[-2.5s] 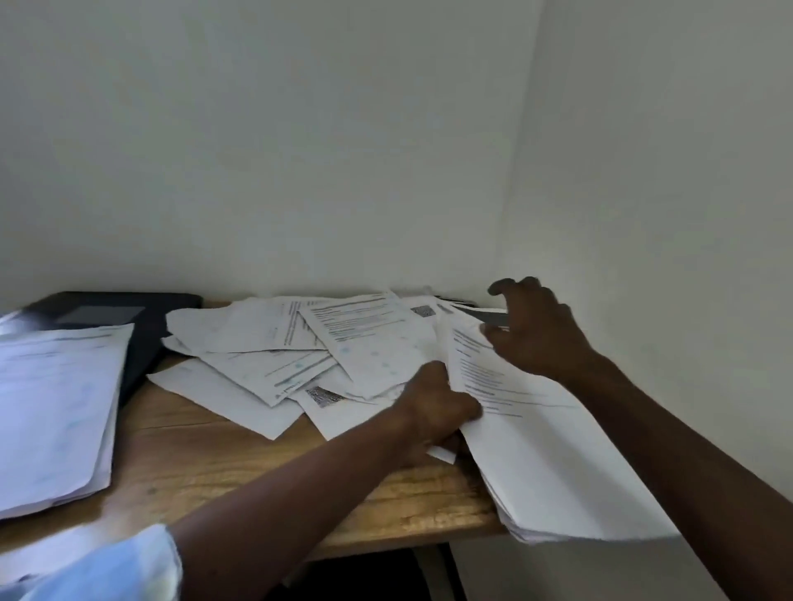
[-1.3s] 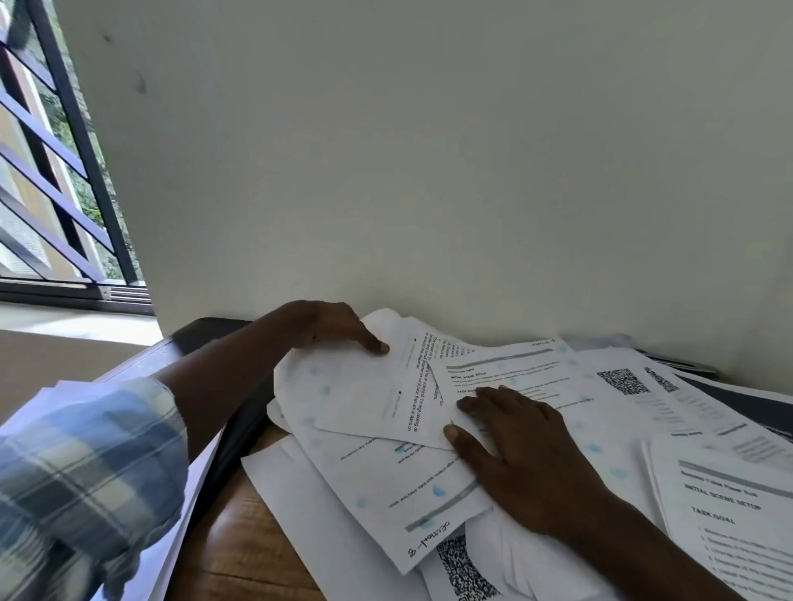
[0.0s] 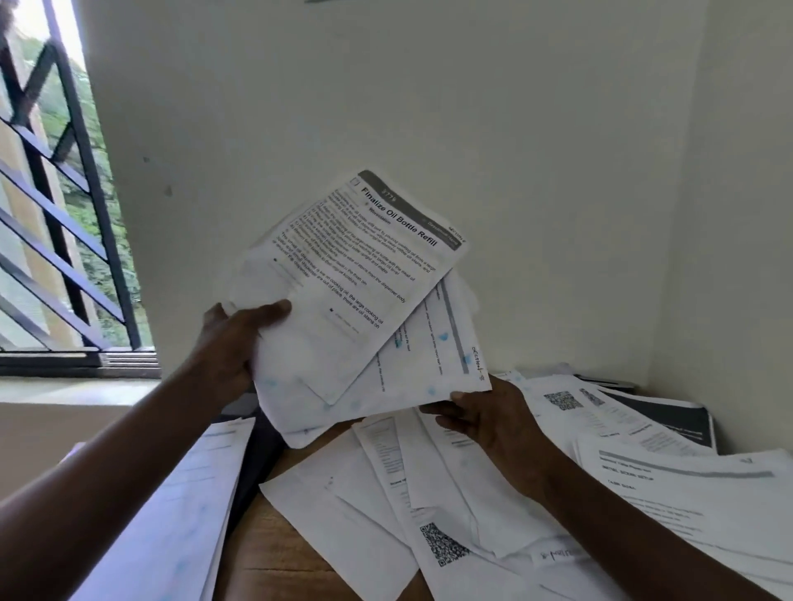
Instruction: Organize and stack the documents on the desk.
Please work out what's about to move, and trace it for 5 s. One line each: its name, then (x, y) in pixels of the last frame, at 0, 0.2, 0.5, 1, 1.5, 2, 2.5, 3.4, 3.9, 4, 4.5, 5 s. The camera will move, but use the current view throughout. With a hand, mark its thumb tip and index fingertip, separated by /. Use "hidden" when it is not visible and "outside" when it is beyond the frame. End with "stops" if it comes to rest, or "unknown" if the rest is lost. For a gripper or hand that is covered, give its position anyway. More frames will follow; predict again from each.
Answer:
Oil Bottle Refill sheets: (353, 291) (382, 311) (402, 382) (386, 406) (352, 419) (493, 355) (466, 411) (474, 416) (499, 400) (502, 399) (484, 409) (456, 397)
sheets with photos and QR code: hidden hidden hidden hidden (429, 360) (407, 444) (467, 496) (461, 495) (447, 488) (445, 491) (341, 446) (372, 313)
task sheet with gray header: (335, 520) (335, 520) (335, 520) (335, 520) (335, 520) (335, 520) (335, 520) (415, 590) (346, 577) (358, 593) (248, 568) (277, 448)
left hand: (294, 309)/(284, 293) (319, 330)/(315, 314) (331, 376)/(333, 353) (326, 385)/(327, 372) (311, 394)/(318, 377) (322, 396)/(323, 377) (355, 456)/(343, 422) (389, 454)/(389, 438) (351, 454)/(354, 437) (365, 472)/(364, 455) (260, 395)/(260, 377) (289, 245)/(290, 224)
right hand: (447, 398)/(441, 376) (474, 392)/(467, 387) (503, 398)/(496, 384) (475, 396)/(480, 384) (447, 432)/(424, 411) (565, 403)/(568, 374) (513, 409)/(563, 382) (513, 422)/(535, 385) (530, 426)/(558, 385) (533, 424)/(562, 384) (530, 427)/(557, 384) (512, 352)/(528, 342)

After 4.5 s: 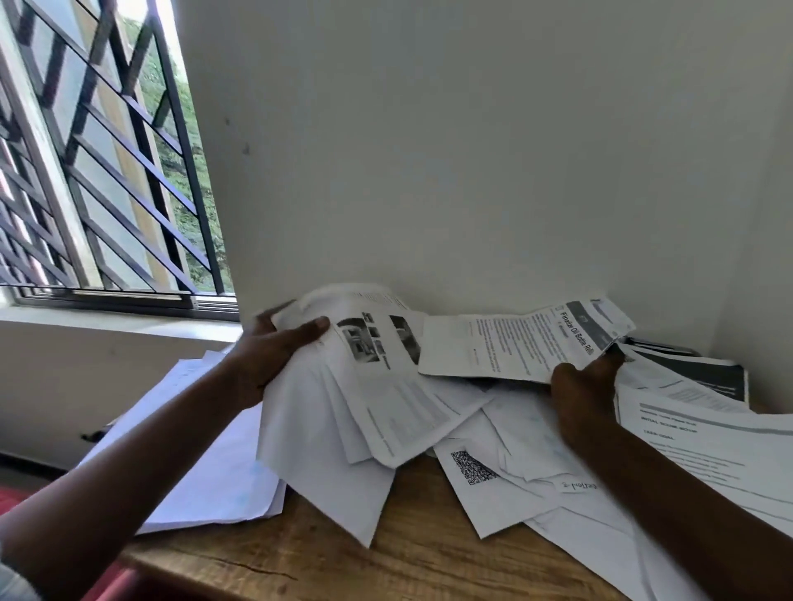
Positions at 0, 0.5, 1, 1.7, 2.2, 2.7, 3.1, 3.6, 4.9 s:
Oil Bottle Refill sheets: (520, 344) (493, 323) (493, 323) (493, 323) (493, 323) (493, 323) (493, 323) (493, 323) hidden
sheets with photos and QR code: (390, 372) (422, 248) (576, 321) (551, 363) (549, 372) (607, 381) (607, 381) (622, 385) (503, 373)
task sheet with gray header: (316, 446) (347, 345) (431, 394) (427, 396) (438, 377) (387, 361) (383, 354) (380, 335) (436, 412)
sheet with one text block: hidden hidden (495, 273) hidden hidden (456, 354) stops
left hand: (324, 322)/(324, 309) (353, 188)/(354, 170) (412, 309)/(418, 305) (412, 355)/(420, 336) (411, 352)/(416, 335) (364, 295)/(363, 304) (347, 290)/(352, 295) (337, 263)/(339, 261) (254, 423)/(247, 399)
right hand: (568, 376)/(601, 339) (554, 299)/(574, 294) (620, 328)/(637, 332) (634, 353)/(621, 343) (540, 333)/(554, 290) (475, 398)/(472, 369) (474, 401)/(474, 372) (476, 393)/(482, 370) (283, 362)/(308, 367)

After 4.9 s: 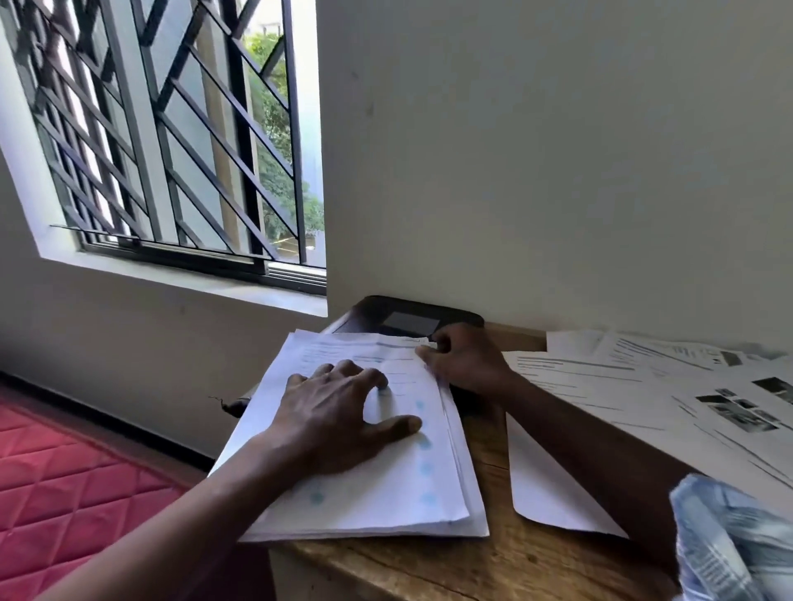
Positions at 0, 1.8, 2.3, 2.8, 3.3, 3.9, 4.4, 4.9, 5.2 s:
task sheet with gray header: (582, 434) (582, 434) (614, 458) (619, 447) (529, 323) (492, 406) (492, 439) (493, 405) (457, 349)
sheets with faint blue stamp marks: (359, 446) (368, 434) (364, 443) (359, 451) (373, 438) (372, 439) (359, 436) (399, 448) (403, 434)
left hand: (421, 419)/(387, 386) (364, 339)/(388, 325) unknown
right hand: (413, 348)/(433, 357) (408, 353)/(411, 344) (555, 371)/(610, 335) (615, 360)/(637, 322) (526, 244)/(525, 236) (464, 336)/(468, 329) (450, 354)/(464, 331) (471, 347)/(480, 318) (448, 343)/(450, 314)

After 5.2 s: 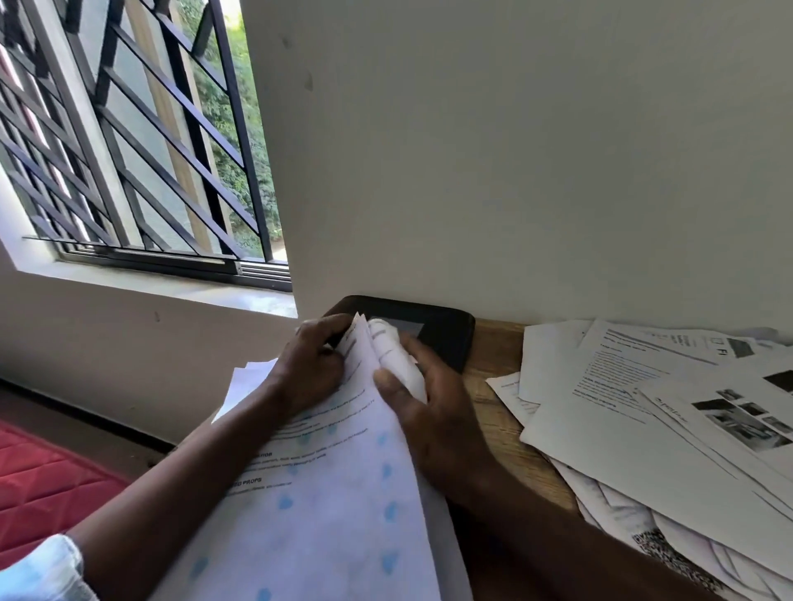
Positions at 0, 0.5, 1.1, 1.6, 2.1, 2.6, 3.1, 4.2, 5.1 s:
task sheet with gray header: (403, 366) (396, 434) (420, 447) (392, 441) (426, 471) (432, 474) (434, 475) (433, 477) (430, 494)
sheets with faint blue stamp marks: (322, 483) (305, 486) (318, 487) (296, 481) (311, 472) (315, 477) (317, 485) stops
left hand: (329, 355)/(356, 345) (335, 359)/(347, 356) (342, 368)/(351, 366) (330, 355)/(336, 354) (379, 356)/(357, 359) (378, 375)/(380, 358) (336, 367)/(340, 363) (359, 381)/(390, 346) (342, 371)/(345, 352)
right hand: (376, 368)/(385, 329) (394, 399)/(418, 371) (412, 399)/(418, 384) (413, 379)/(417, 389) (438, 365)/(440, 343) (420, 373)/(442, 344) (436, 366)/(446, 338) (445, 370)/(444, 340) (392, 394)/(417, 370)

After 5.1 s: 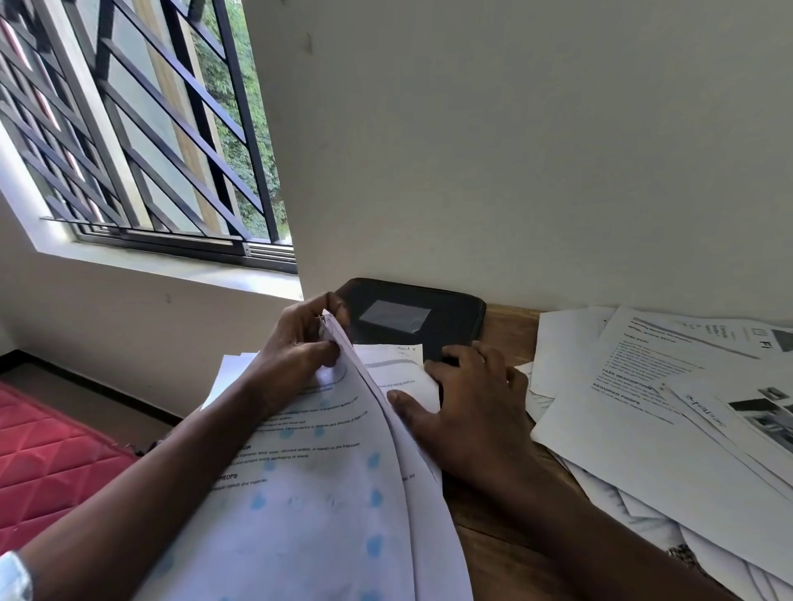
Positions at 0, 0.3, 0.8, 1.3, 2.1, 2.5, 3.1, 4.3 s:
sheets with photos and QR code: (753, 427) (753, 427) (753, 427) (753, 427) outside outside outside outside
task sheet with gray header: (428, 496) (431, 483) (437, 512) hidden hidden hidden hidden hidden
sheets with faint blue stamp marks: (304, 483) (303, 486) (286, 535) (463, 441) stops
sheet with one text block: (632, 403) (632, 403) (632, 403) (632, 403) (632, 403) (715, 425) (697, 418) (721, 427)
left hand: (340, 359)/(342, 339) (363, 367)/(366, 351) (380, 371)/(398, 335) (712, 452)/(703, 398) (724, 431)/(663, 377) (671, 408)/(660, 410) (617, 370)/(630, 360) (638, 401)/(642, 391)
right hand: (390, 386)/(421, 358) (384, 386)/(406, 341) (494, 379)/(493, 357) outside outside outside outside outside

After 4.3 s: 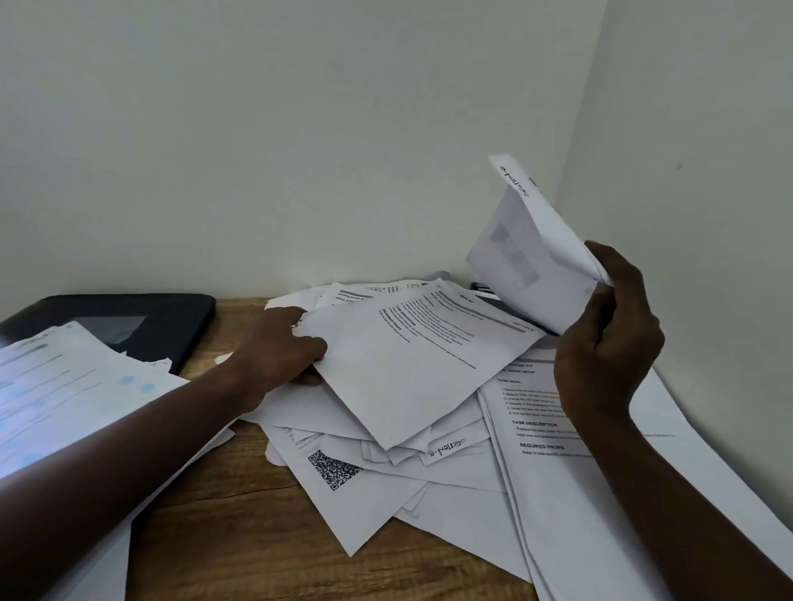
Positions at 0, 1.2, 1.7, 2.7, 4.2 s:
sheets with photos and QR code: (539, 254) (469, 314) (463, 269) (459, 279) (415, 160)
sheet with one text block: (415, 357) (404, 307) (404, 284) (393, 294) hidden
papers with blue smiley stamps: (428, 446) (428, 446) (428, 446) (460, 414) (445, 281)
left hand: (315, 351)/(320, 343) (325, 322)/(310, 298) (437, 452)/(446, 391) (426, 409)/(428, 386) (355, 439)/(343, 406)
right hand: (609, 302)/(598, 250) (475, 338)/(461, 304) (509, 334)/(491, 279) (499, 336)/(475, 295) (507, 307)/(508, 317)

